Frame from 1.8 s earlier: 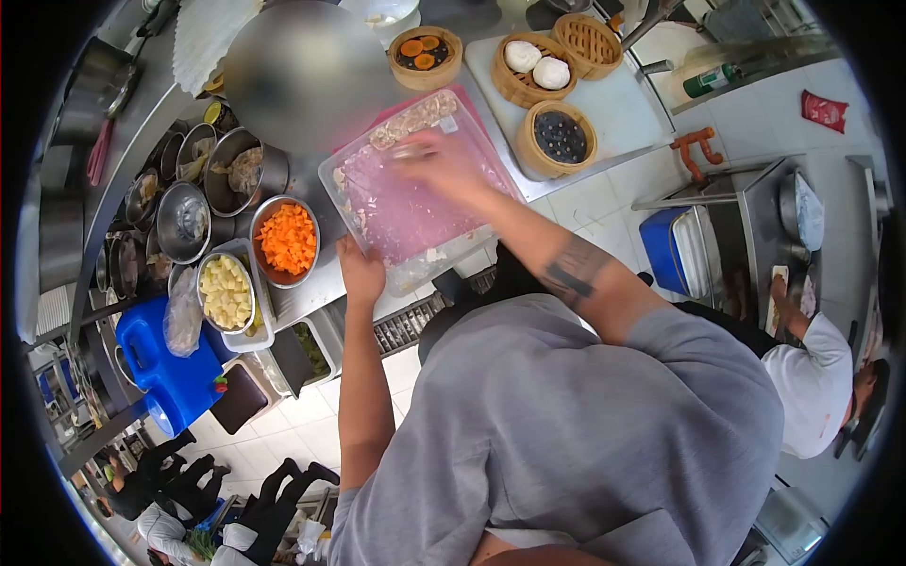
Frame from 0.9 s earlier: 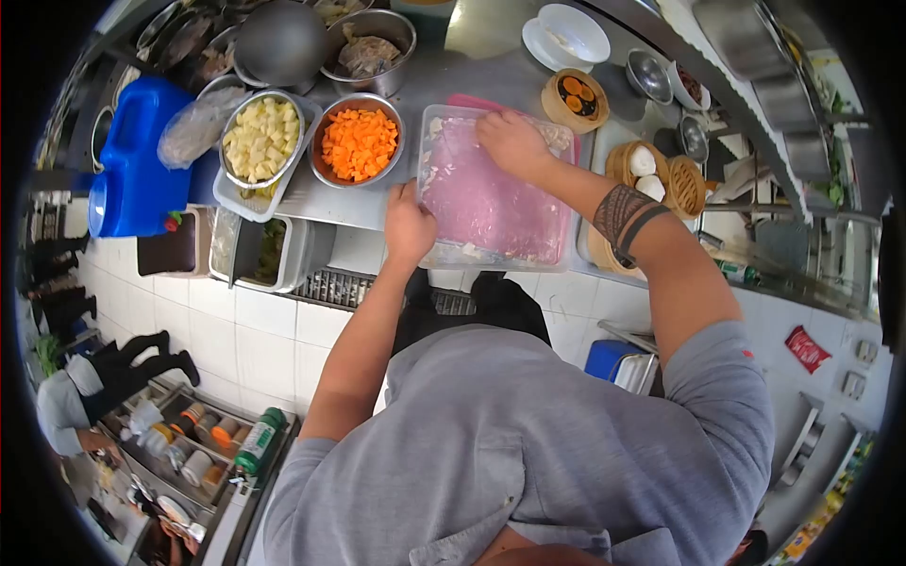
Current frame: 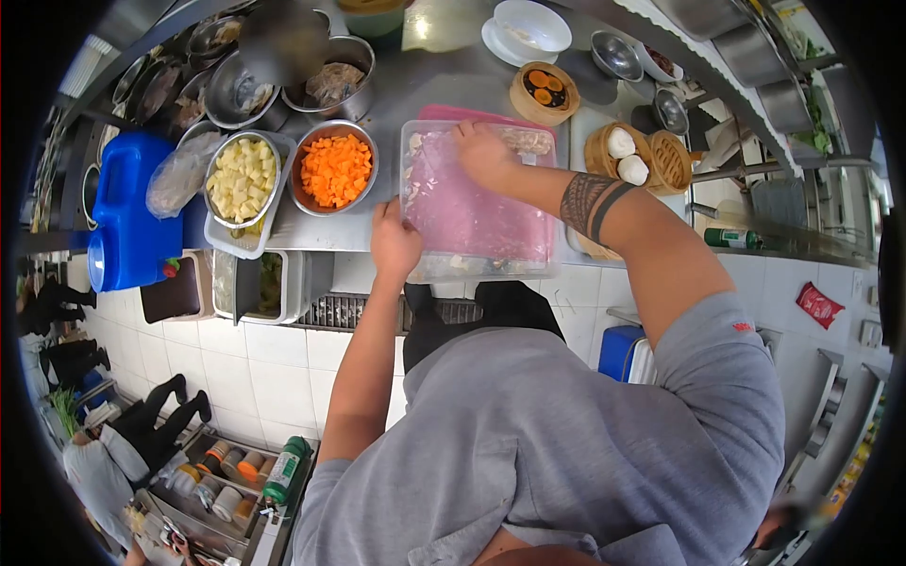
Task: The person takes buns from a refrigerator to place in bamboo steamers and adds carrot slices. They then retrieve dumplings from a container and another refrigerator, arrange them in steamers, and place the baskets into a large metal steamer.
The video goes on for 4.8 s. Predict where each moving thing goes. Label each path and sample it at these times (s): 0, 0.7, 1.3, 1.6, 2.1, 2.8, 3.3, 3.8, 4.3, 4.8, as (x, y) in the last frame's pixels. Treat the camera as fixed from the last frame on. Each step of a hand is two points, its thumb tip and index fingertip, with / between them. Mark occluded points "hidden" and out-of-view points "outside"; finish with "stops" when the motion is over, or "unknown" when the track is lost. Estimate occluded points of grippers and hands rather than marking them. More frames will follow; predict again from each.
left hand: (404, 221)/(402, 194) (488, 155)/(485, 112) (505, 159)/(487, 122) (505, 159)/(491, 121) (506, 160)/(493, 119) (505, 160)/(493, 117) (507, 160)/(498, 122) (506, 159)/(496, 124) (511, 151)/(501, 121) (507, 150)/(504, 122)
right hand: (473, 152)/(470, 138) (537, 159)/(539, 127) (529, 158)/(526, 126) (528, 159)/(523, 127) (524, 158)/(522, 126) (532, 158)/(529, 127) (531, 160)/(525, 129) (532, 161)/(524, 130) (518, 155)/(517, 127) (520, 154)/(519, 124)

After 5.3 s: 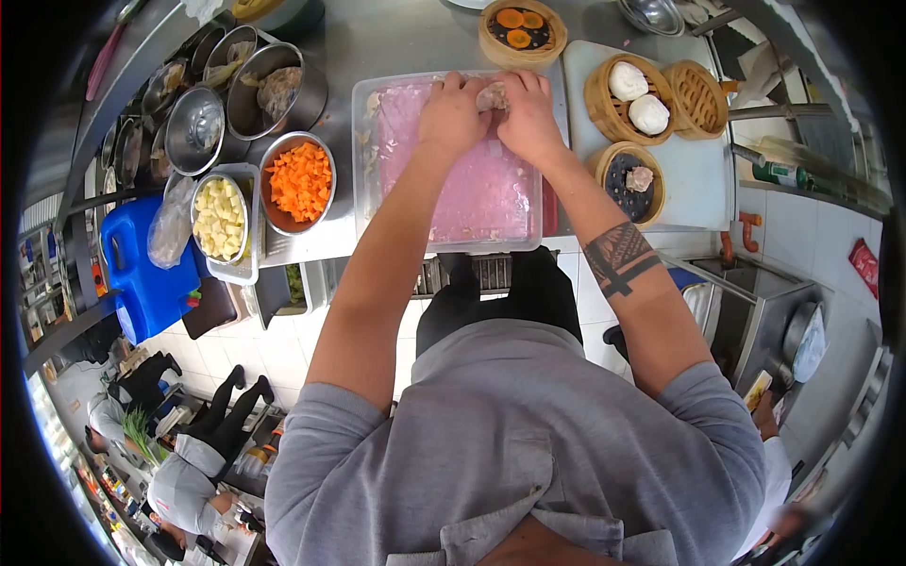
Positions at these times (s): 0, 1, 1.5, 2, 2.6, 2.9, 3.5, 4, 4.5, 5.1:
clear plastic container: (447, 163) (429, 186) (431, 190) (431, 190) (431, 190) (432, 187) (435, 182) stops
pork dumpling: hidden hidden hidden hidden hidden hidden (476, 114) (456, 130) (459, 162) (475, 187)
pork dumpling: hidden hidden hidden hidden hidden hidden (461, 122) (440, 125) (438, 166) (444, 187)
pork dumpling: hidden hidden hidden hidden hidden hidden (447, 122) (425, 129) (423, 171) (427, 187)
left hand: (486, 111)/(480, 80) (436, 123)/(424, 121) (436, 145)/(445, 137) (450, 152)/(440, 131) (444, 169)/(418, 120) (450, 142)/(441, 102) (450, 132)/(459, 108) (431, 142)/(436, 106) (437, 178)/(439, 148) (437, 196)/(443, 175)
right hand: (507, 110)/(497, 72) (437, 181)/(464, 149) (461, 163)/(458, 149) (462, 166)/(472, 148) (477, 163)/(467, 133) (479, 126)/(457, 101) (485, 118)/(469, 106) (462, 142)/(450, 109) (454, 174)/(446, 154) (454, 172)/(453, 173)

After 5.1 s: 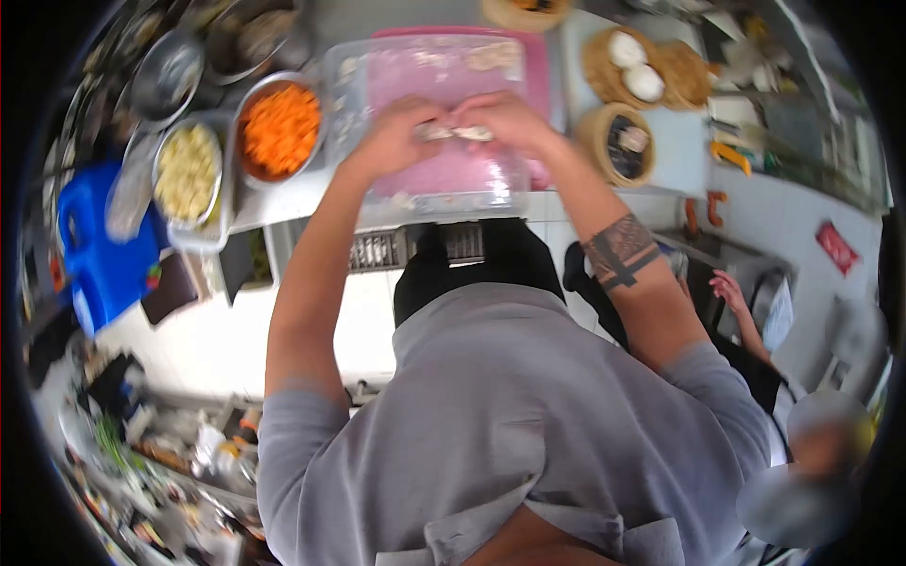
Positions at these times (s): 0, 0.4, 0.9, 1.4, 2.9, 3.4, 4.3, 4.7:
pork dumpling: (476, 134) (637, 165) (639, 154) stops
pork dumpling: (443, 133) (441, 137) (440, 133) (433, 134) (536, 201) (542, 175) (639, 162) (637, 161)
pork dumpling: (426, 132) (421, 132) (414, 132) (409, 134) (454, 202) (466, 179) (542, 172) (629, 155)
left hand: (436, 142)/(445, 120) (433, 149)/(457, 120) (412, 144)/(426, 103) (406, 148)/(407, 123) (476, 172)/(478, 164) (473, 167)/(480, 156) (566, 188)/(560, 160) (638, 170)/(646, 143)
right hand: (460, 115)/(454, 119) (630, 166)/(628, 149) (626, 149)/(644, 136) (431, 146)/(419, 116) (531, 182)/(521, 174) (560, 181)/(540, 163) (653, 135)/(663, 123) (660, 209)/(660, 202)

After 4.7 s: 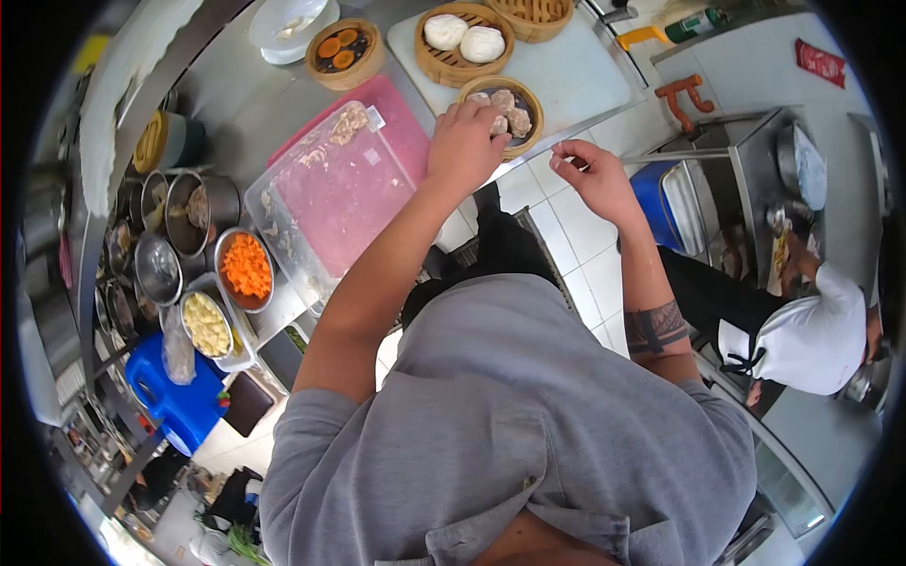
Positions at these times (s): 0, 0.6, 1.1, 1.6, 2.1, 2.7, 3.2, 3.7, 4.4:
clear plastic container: (334, 201) (334, 201) (339, 208) (354, 211) (360, 225) (407, 269) (387, 227) (306, 314) hidden
pink plastic lid: (357, 173) (357, 173) (359, 176) (374, 174) (508, 267) (363, 229) (381, 227) (294, 337) hidden
left hand: (508, 136)/(499, 106) (370, 145)/(344, 125) (320, 245)/(296, 234) (319, 326)/(308, 306) (339, 341)/(323, 317) (324, 338)/(334, 305) (362, 325)/(346, 302) (324, 472)/(291, 442) unknown
right hand: (555, 157)/(558, 147) (549, 109)/(551, 98) (411, 190)/(425, 177) (460, 199)/(463, 190) (585, 298)/(581, 285) (464, 239)/(446, 220) (478, 231)/(476, 218) (470, 345)/(447, 323) (482, 224)/(475, 204)

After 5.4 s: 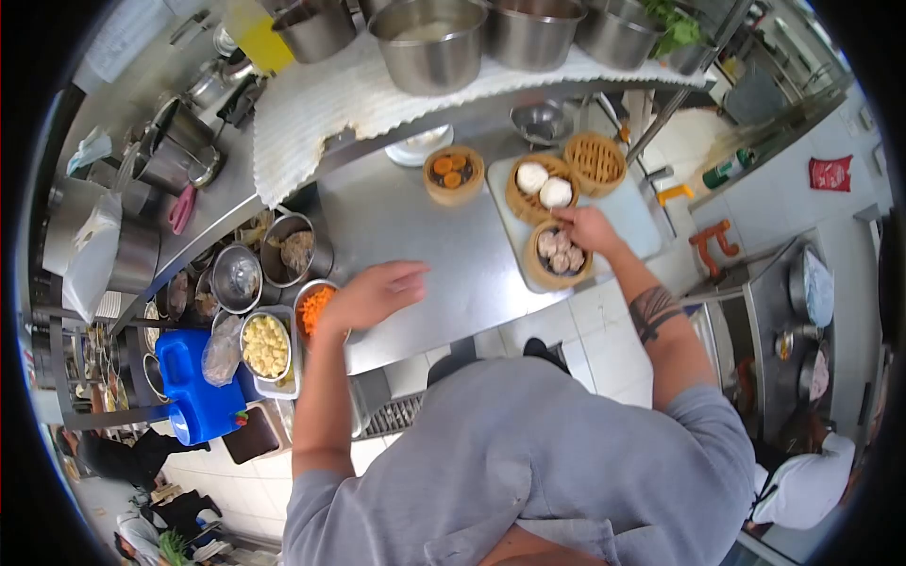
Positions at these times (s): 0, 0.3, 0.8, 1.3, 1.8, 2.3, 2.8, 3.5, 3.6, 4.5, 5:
left hand: (420, 287)/(421, 257) (476, 210)/(464, 184) (609, 247)/(607, 222) (715, 499)/(726, 497) (670, 530)/(670, 519) outside outside outside outside unknown
right hand: (564, 222)/(554, 209) (598, 238)/(589, 226) (637, 479)/(633, 477) outside unknown

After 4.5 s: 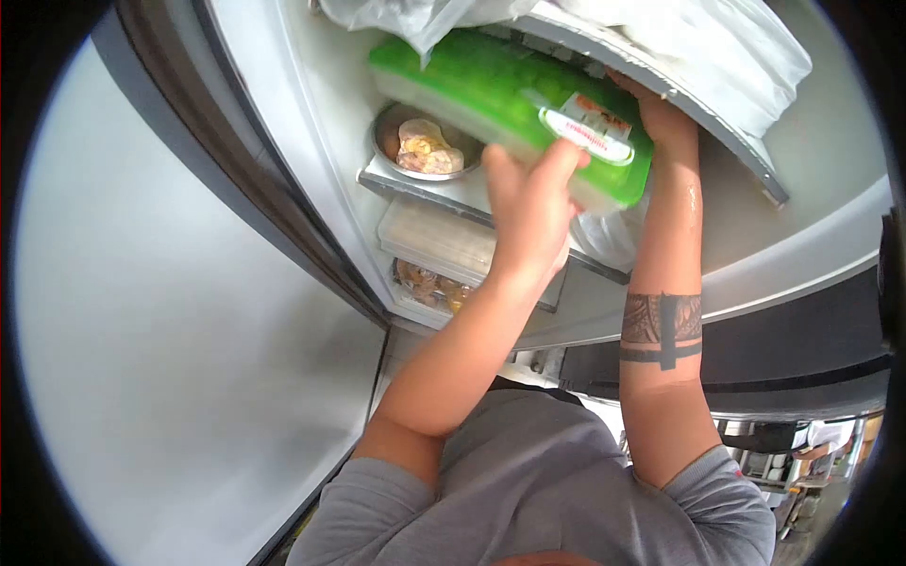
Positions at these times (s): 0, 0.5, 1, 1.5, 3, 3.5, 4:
clear container of yellow-green dumplings: (503, 130) (470, 219) (485, 231) (504, 150) (445, 150) (447, 135) (463, 139)
green plastic lid with label: (517, 99) (479, 213) (494, 227) (522, 127) (497, 87) (528, 90) (500, 82)
left hand: (571, 144)/(546, 129) (533, 362)/(494, 296) (544, 375)/(508, 309) (594, 200)/(575, 147) (541, 188)/(445, 138) (543, 172)/(450, 129) (545, 172)/(451, 123)
right hand: (620, 71)/(638, 57) (607, 70)/(615, 55) (638, 172)/(633, 150) (647, 150)/(638, 132) (536, 134)/(540, 116) (560, 100)/(569, 105) (558, 111)/(562, 113)

